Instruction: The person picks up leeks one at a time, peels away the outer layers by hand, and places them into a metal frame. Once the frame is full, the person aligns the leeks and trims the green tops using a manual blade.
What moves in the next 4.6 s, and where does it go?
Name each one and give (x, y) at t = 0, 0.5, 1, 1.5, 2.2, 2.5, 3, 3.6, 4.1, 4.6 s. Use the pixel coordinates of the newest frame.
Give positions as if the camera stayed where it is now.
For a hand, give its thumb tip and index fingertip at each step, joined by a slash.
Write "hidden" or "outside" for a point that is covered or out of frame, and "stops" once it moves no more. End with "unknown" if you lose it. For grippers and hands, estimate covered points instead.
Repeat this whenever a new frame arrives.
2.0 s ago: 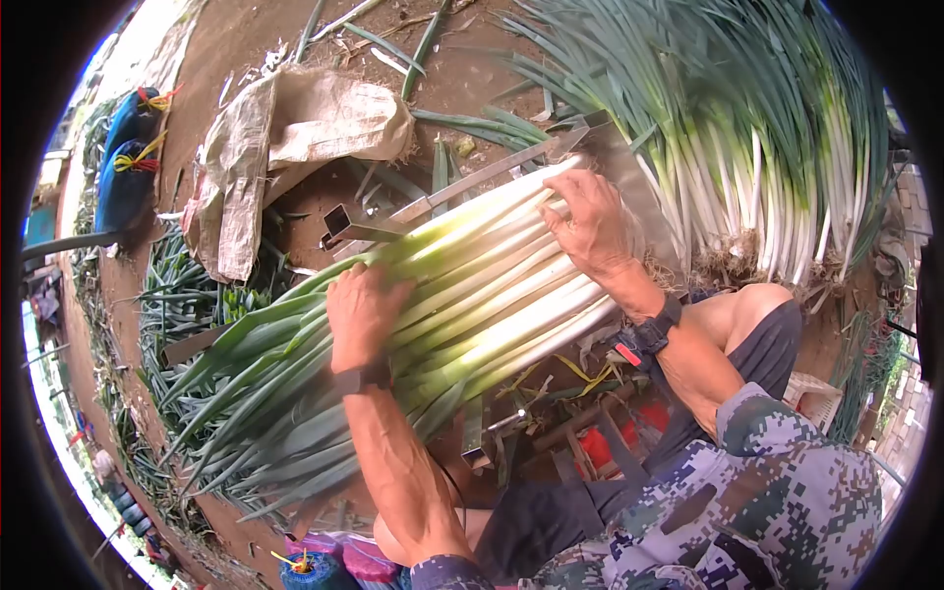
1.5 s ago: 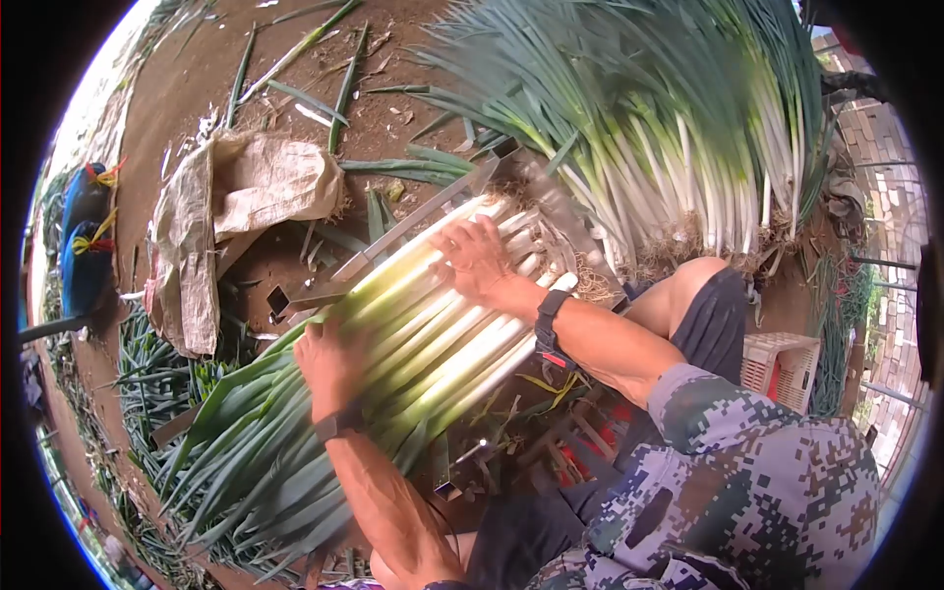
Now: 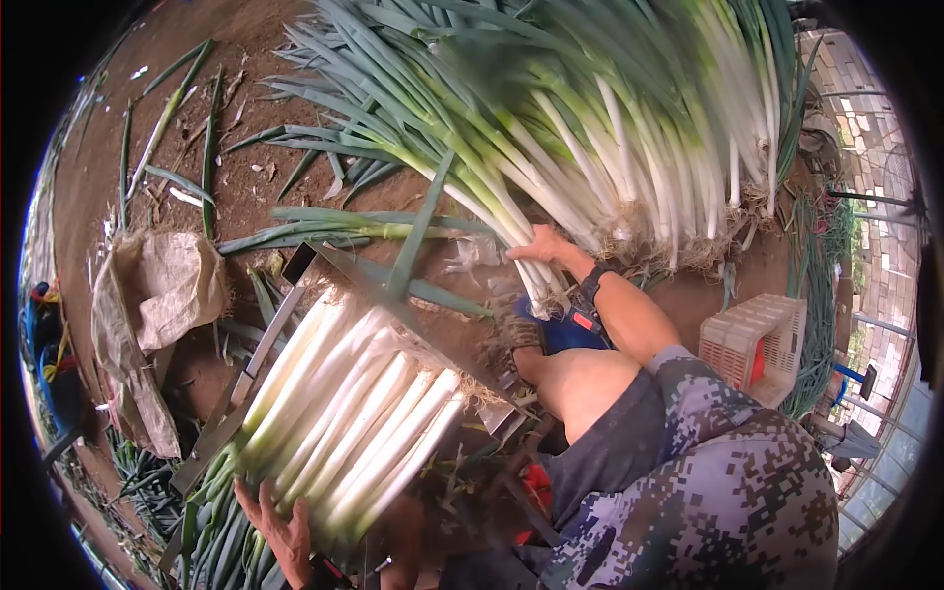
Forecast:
small bunch of leeks: (454, 180) (472, 175) (537, 313) outside hidden (287, 471) (296, 483) (284, 495) (217, 493) (222, 455)
left hand: (303, 501)/(261, 481) (295, 497)/(266, 481) (277, 576)/(262, 561) (325, 556)/(318, 545) (335, 578)/(326, 564) (346, 577)/(333, 568) (311, 573)/(299, 580) (314, 556)/(303, 559) (265, 528)/(240, 526) (255, 459)/(236, 444)
right hand: (508, 255)/(516, 238) (542, 270)/(546, 263) (650, 419)/(628, 412) outside outside (351, 439)/(313, 423) (369, 452)/(345, 449) (313, 454)/(295, 447) (249, 446)/(226, 447) (244, 426)/(220, 416)

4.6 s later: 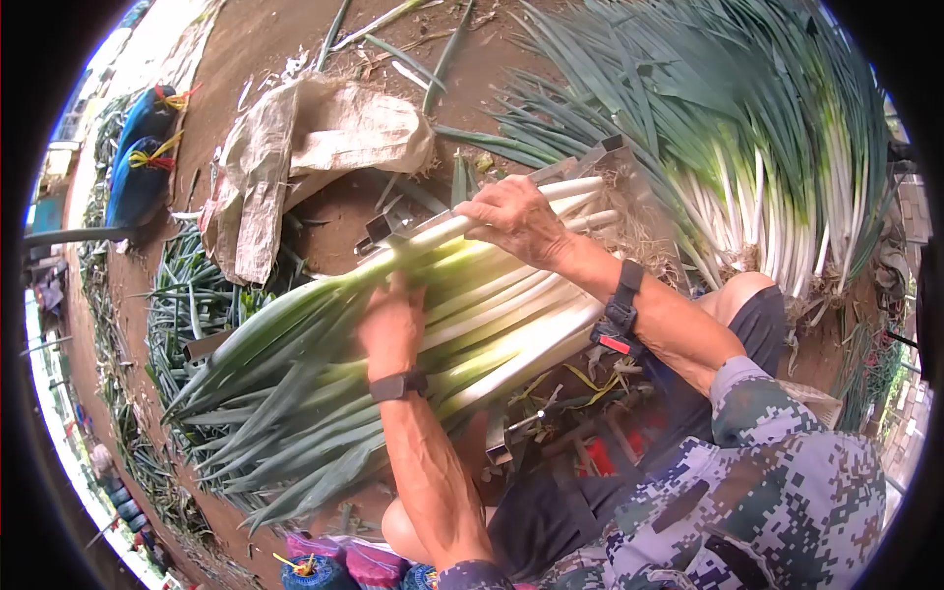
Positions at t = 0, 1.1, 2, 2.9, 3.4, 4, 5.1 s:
small bunch of leeks: (401, 261) (433, 268) hidden hidden hidden hidden hidden
left hand: (421, 290)/(400, 272) (391, 309)/(367, 291) (638, 519)/(638, 488) (401, 548)/(400, 540) (461, 515)/(461, 506) (527, 507)/(523, 496) (527, 522)/(522, 511)
right hand: (470, 238)/(460, 213) (476, 202)/(477, 176) (567, 452)/(562, 439) (396, 542)/(388, 546) (437, 504)/(426, 510) (652, 381)/(642, 378) (662, 374)/(650, 367)

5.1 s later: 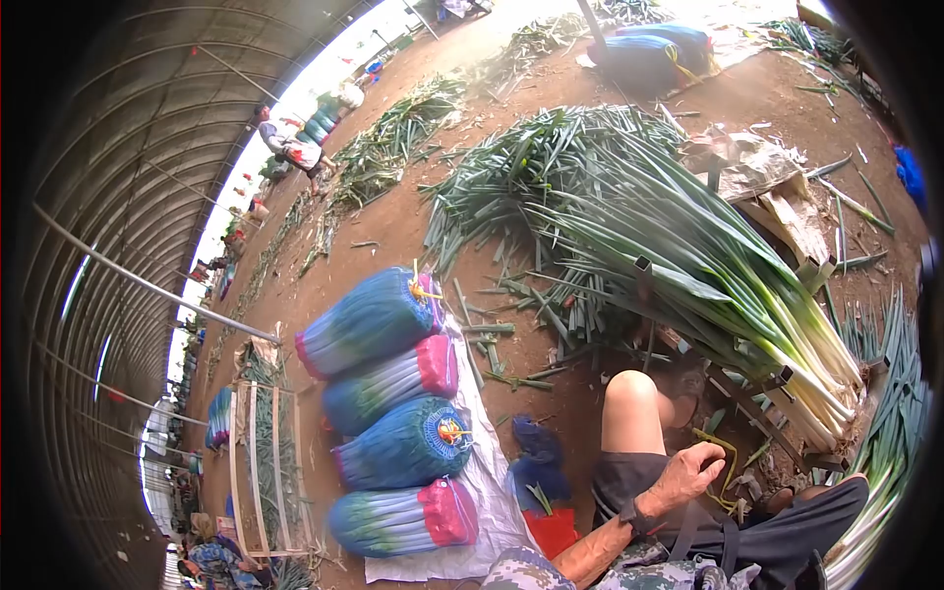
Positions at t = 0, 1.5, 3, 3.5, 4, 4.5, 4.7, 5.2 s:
left hand: (722, 462)/(721, 455) (718, 466)/(718, 458) (710, 463)/(710, 454) (663, 438)/(664, 433) (663, 431)/(664, 426) (667, 432)/(667, 429) (669, 432)/(670, 429) (675, 432)/(676, 428)

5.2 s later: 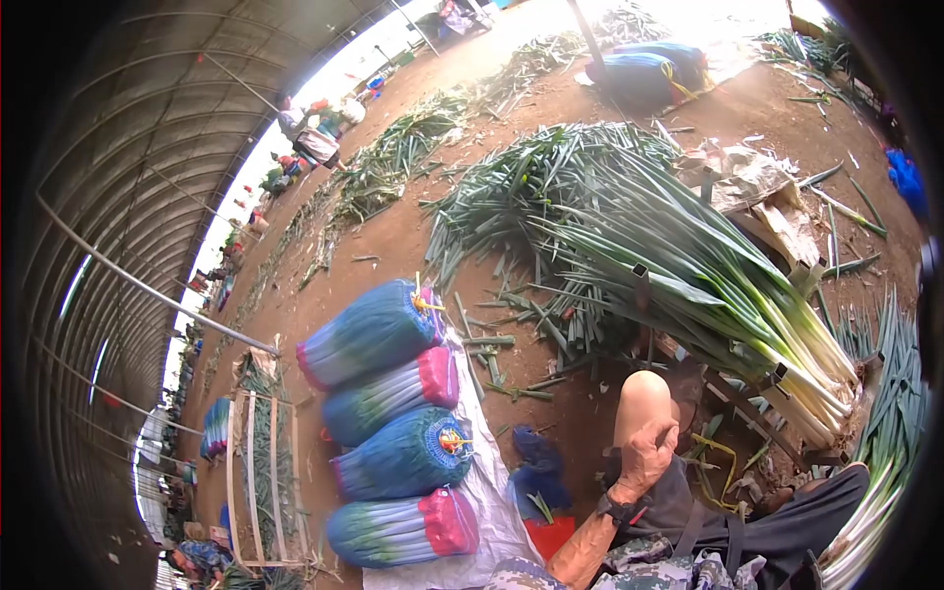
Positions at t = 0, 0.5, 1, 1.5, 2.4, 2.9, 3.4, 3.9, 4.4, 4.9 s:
left hand: (675, 428)/(675, 424) (680, 429)/(679, 424) (680, 428)/(680, 423) (683, 427)/(682, 424) (766, 340)/(765, 327) (774, 333)/(783, 315) (778, 340)/(783, 320) (779, 332)/(779, 321) (774, 328)/(782, 319) (776, 318)/(777, 308)
right hand: (808, 498)/(806, 494) (808, 499)/(804, 496) (808, 502)/(805, 501) (820, 550)/(819, 552) (834, 404)/(843, 393) (813, 407)/(820, 399) (816, 401)/(823, 393) (819, 370)/(819, 369) (860, 381)/(861, 377) (846, 519)/(850, 521)

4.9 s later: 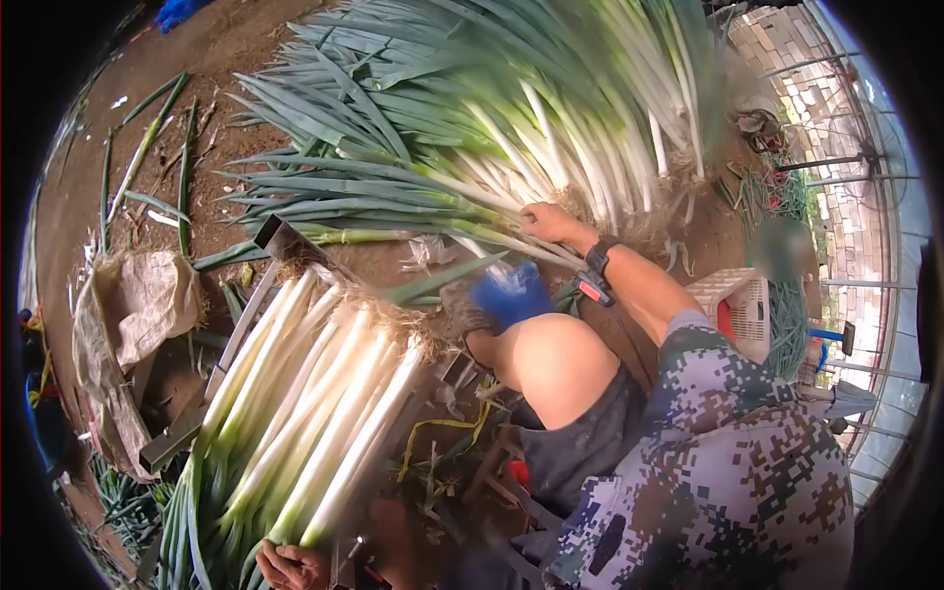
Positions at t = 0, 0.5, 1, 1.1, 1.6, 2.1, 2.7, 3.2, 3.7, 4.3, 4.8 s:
small bunch of leeks: (440, 202) (435, 205) (425, 211) (430, 227) (509, 392) outside (230, 447) (218, 452) (206, 469) (214, 426) (207, 436)
left hand: (274, 547)/(260, 541) (265, 547)/(255, 542) (274, 547)/(258, 540) (276, 544)/(261, 537) (290, 526)/(271, 527) (295, 522)/(275, 525) (291, 541)/(274, 543) (241, 530)/(221, 528) (198, 526)/(177, 525) (208, 478)/(179, 474) (199, 486)/(169, 484)
right hand: (519, 229)/(523, 209) (509, 248)/(513, 213) (517, 268)/(514, 230) (525, 277)/(516, 248) (630, 403)/(587, 304) outside (263, 386)/(264, 358) (247, 419)/(230, 390) (228, 385)/(212, 376) (226, 388)/(232, 351) (235, 447)/(226, 433)

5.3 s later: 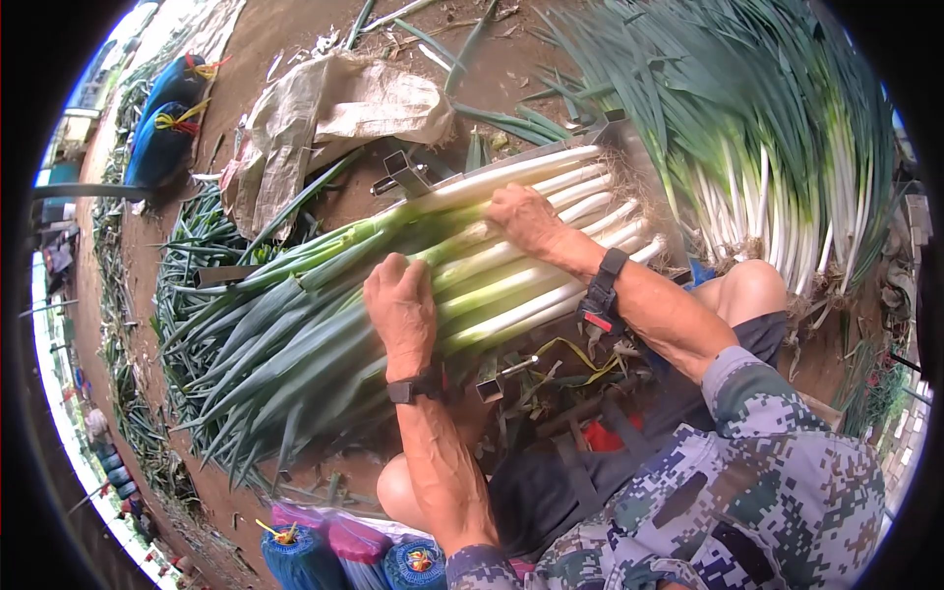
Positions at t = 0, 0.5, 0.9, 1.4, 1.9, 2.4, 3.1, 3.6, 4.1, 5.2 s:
single thick leek: (438, 251) (439, 250) (436, 250) (431, 251) (411, 322) (427, 437) (411, 491) (386, 511) (413, 523) (405, 542)
outer leek leaf: hidden hidden hidden hidden hidden hidden outside outside (473, 518) (388, 589)
left hand: (428, 278)/(422, 264) (425, 279)/(422, 263) (424, 280)/(412, 264) (420, 288)/(406, 277) (396, 385)/(383, 398) (445, 535)/(455, 515) (466, 551)/(437, 564) outside (518, 548)/(514, 526) outside/(414, 587)
right hand: (492, 219)/(496, 222) (504, 210)/(512, 211) (477, 232)/(478, 226) (473, 218)/(486, 218) (496, 337)/(519, 341) (532, 520)/(527, 493) (520, 584)/(517, 580) (502, 571)/outside (491, 586)/(505, 587) outside

